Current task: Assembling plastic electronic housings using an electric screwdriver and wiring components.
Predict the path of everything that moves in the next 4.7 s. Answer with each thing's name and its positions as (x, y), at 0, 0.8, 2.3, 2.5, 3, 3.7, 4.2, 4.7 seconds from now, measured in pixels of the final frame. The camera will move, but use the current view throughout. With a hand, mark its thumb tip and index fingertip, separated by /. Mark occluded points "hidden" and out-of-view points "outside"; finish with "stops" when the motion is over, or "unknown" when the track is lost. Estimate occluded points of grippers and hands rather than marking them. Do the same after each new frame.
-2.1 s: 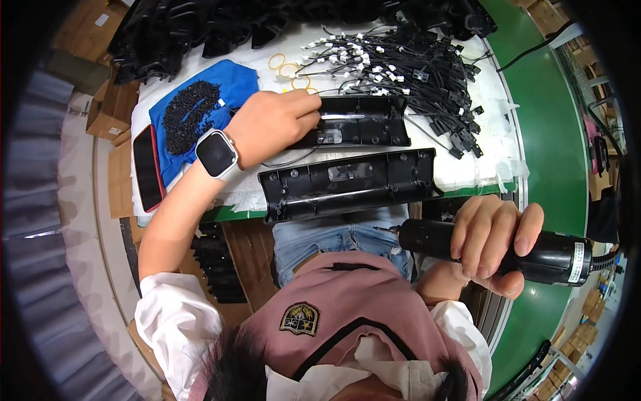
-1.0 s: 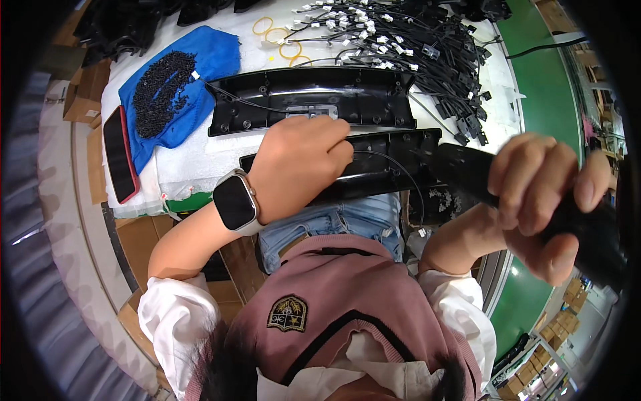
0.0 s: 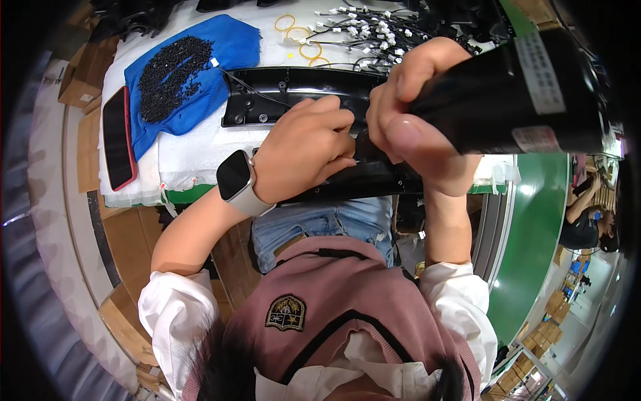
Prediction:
black electric screwdriver: (491, 100) (522, 176) (494, 216) (493, 219) (496, 190) (478, 141) (551, 213) (503, 132)
black plastic housing: (295, 92) (295, 92) (295, 92) (295, 92) (295, 92) (295, 92) (295, 92) (368, 78)
black plastic housing: (356, 175) (349, 164) (349, 164) (349, 164) (348, 172) (350, 169) (336, 146) (335, 106)
black cable with white connector: hidden (401, 171) (401, 171) (401, 171) hidden hidden (406, 165) (388, 124)
left hand: (349, 162)/(342, 154) (184, 70)/(176, 67) (342, 206)/(353, 195) (343, 212)/(353, 190) (333, 210)/(327, 183) (338, 206)/(328, 190) (316, 187)/(311, 185) (327, 121)/(326, 72)
right hand: (390, 118)/(417, 76) (553, 218)/(550, 160) (562, 276)/(570, 224) (562, 277)/(570, 222) (452, 227)/(481, 144) (355, 134)/(390, 94) (598, 250)/(612, 180) (503, 117)/(520, 114)

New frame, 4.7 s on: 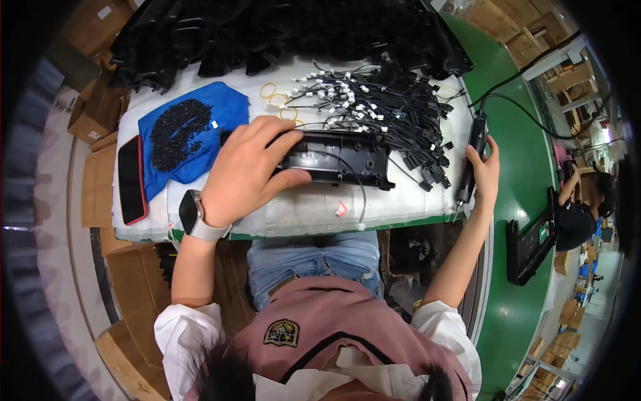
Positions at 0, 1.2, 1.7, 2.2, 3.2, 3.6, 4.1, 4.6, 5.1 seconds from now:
black plastic housing: (316, 138) (176, 307) (237, 322) hidden hidden hidden hidden hidden hidden
black plastic housing: (311, 160) (171, 304) (240, 320) hidden hidden hidden hidden hidden hidden
black plastic housing: hidden hidden hidden hidden (434, 37) (428, 28) (436, 17) (456, 7) (460, 2)
black plastic housing: hidden hidden hidden hidden (438, 41) (432, 31) (441, 19) (457, 8) (460, 0)
left hand: (301, 174)/(297, 134) (172, 306)/(176, 303) (265, 320)/(264, 319) (230, 309)/(231, 307) (260, 190)/(262, 180) (257, 184)/(258, 176) stops
right hand: (468, 145)/(487, 137) (224, 168)/(219, 150) (222, 187)/(219, 176) (283, 179)/(277, 165) (433, 32)/(447, 31) (429, 33)/(440, 32) (450, 17)/(453, 15) (465, 13)/(472, 11) (481, 7)/(493, 14)

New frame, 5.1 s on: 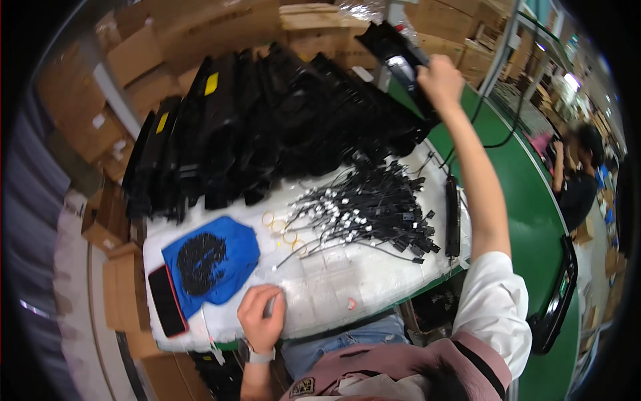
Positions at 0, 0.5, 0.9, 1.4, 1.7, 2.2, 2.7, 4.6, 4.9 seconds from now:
black plastic housing: (403, 70) (334, 266) (316, 269) (310, 267) (308, 267) (318, 258) (319, 263) (331, 301) (336, 299)
black plastic housing: (401, 74) (312, 239) (297, 244) (314, 261) stops
left hand: (278, 296)/(278, 292) (283, 314)/(270, 311) (187, 297)/(157, 295) (179, 291)/(152, 289) (180, 290)/(155, 287) (190, 298)/(173, 295) (281, 307)/(276, 295) (290, 287)/(280, 275) (206, 268)/(197, 264)
right hand: (421, 65)/(432, 66) (358, 246)/(353, 221) (331, 254)/(311, 232) (333, 280)/(322, 263) (329, 297)/(317, 274) (338, 286)/(332, 281) (355, 277)/(353, 274) (335, 58)/(328, 53) (410, 162)/(408, 147)

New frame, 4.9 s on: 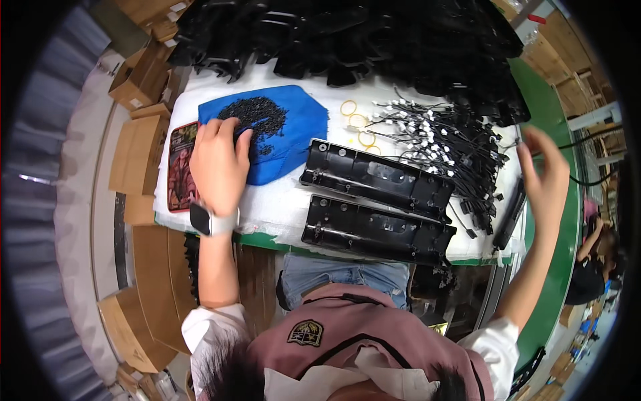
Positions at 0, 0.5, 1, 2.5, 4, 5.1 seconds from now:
black electric screwdriver: (511, 214) (518, 213) (556, 242) (510, 289) (513, 289) (522, 272)
black cable with white connector: hidden hidden hidden hidden (387, 130) (424, 191)
left hand: (253, 135)/(243, 127) (257, 117)/(252, 120) (245, 107)/(241, 110) (406, 261)/(410, 254) (335, 121)/(336, 112) (379, 171)/(379, 163)
right hand: (527, 144)/(530, 129) (516, 197)/(534, 193) (567, 241)/(567, 213) (544, 327)/(551, 290) (533, 300)/(530, 273) (532, 327)/(542, 269)

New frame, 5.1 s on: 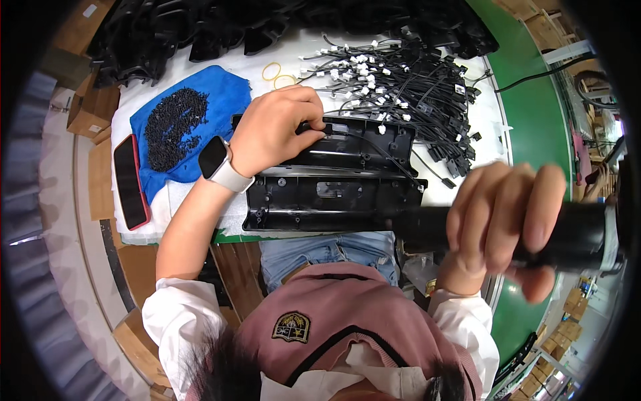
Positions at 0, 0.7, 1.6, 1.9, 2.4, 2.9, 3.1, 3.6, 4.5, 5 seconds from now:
black electric screwdriver: (506, 233) (390, 32) (370, 49) (358, 51) (407, 78) (422, 87) (438, 85) (416, 70) (375, 40) (432, 69)
black plastic housing: (335, 145) (322, 150) (320, 152) (319, 152) (319, 154) (319, 154) (319, 154) (327, 152) stops
black cable with white connector: (369, 143) (378, 153) (374, 152) (374, 152) (373, 158) (373, 158) (373, 158) (380, 161) (377, 159) (370, 151)
left hand: (313, 134)/(310, 125) (312, 141)/(313, 132) (313, 140)/(312, 132) (313, 139)/(311, 133) (321, 142)/(320, 127) (314, 135)/(310, 126) (311, 139)/(310, 124) (312, 142)/(317, 130) (316, 141)/(312, 140) (315, 151)/(317, 144)
right hand: (528, 313)/(535, 230) (379, 44)/(333, 3) (388, 52)/(335, 11) (365, 50)/(317, 13) (524, 106)/(436, 16) (565, 118)/(486, 13) (574, 104)/(507, 14) (508, 74)/(415, 2) (321, 69)/(328, 48) (470, 61)/(424, 19)

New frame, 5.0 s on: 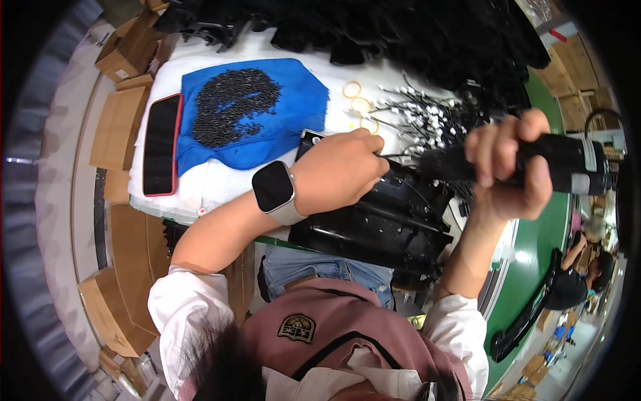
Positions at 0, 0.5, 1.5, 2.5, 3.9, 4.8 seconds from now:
black electric screwdriver: (516, 163) (517, 170) (525, 183) (501, 133) (518, 154) (557, 196)
left hand: (372, 178)/(374, 171) (271, 90)/(265, 81) (392, 164)/(395, 159) (251, 98)/(238, 87) (379, 149)/(389, 143) (346, 203)/(348, 185)
right hand: (542, 171)/(524, 125) (560, 186)/(545, 134) (585, 207)/(582, 163) (485, 121)/(468, 89) (577, 162)/(557, 127) (609, 227)/(609, 190)

